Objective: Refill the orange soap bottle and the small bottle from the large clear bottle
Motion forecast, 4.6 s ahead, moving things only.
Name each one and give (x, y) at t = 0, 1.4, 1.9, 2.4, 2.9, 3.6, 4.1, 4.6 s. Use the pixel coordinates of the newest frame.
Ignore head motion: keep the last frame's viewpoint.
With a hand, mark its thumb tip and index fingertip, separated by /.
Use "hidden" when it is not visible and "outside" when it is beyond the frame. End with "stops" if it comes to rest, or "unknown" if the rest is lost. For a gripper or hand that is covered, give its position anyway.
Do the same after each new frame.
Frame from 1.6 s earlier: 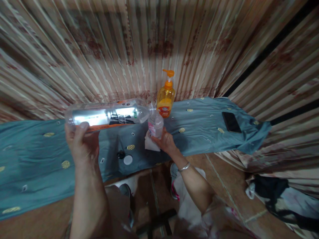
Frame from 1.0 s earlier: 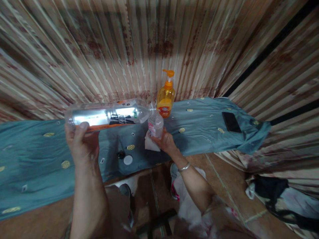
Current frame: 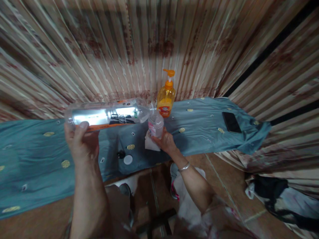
left hand: (96, 123)/(71, 102) (96, 123)/(69, 101) (96, 123)/(67, 100) (96, 123)/(66, 99) (96, 123)/(66, 98) (96, 122)/(68, 100) (96, 123)/(69, 100) (95, 122)/(66, 99)

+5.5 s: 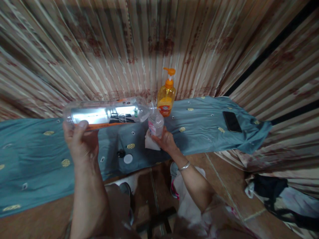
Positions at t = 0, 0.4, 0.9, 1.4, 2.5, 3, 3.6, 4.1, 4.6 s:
left hand: (95, 122)/(63, 97) (96, 122)/(69, 99) (95, 122)/(63, 97) (96, 122)/(67, 99) (96, 122)/(67, 99) (96, 121)/(67, 98) (95, 122)/(68, 99) (95, 122)/(69, 100) (96, 122)/(66, 97)

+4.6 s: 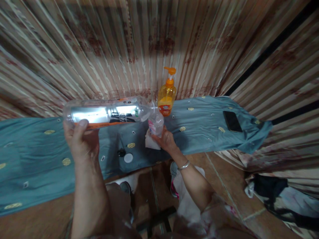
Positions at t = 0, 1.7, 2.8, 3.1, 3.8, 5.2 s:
left hand: (96, 122)/(66, 96) (94, 124)/(79, 110) (92, 124)/(73, 110) (92, 124)/(76, 112) (89, 124)/(80, 121) (92, 123)/(75, 111)

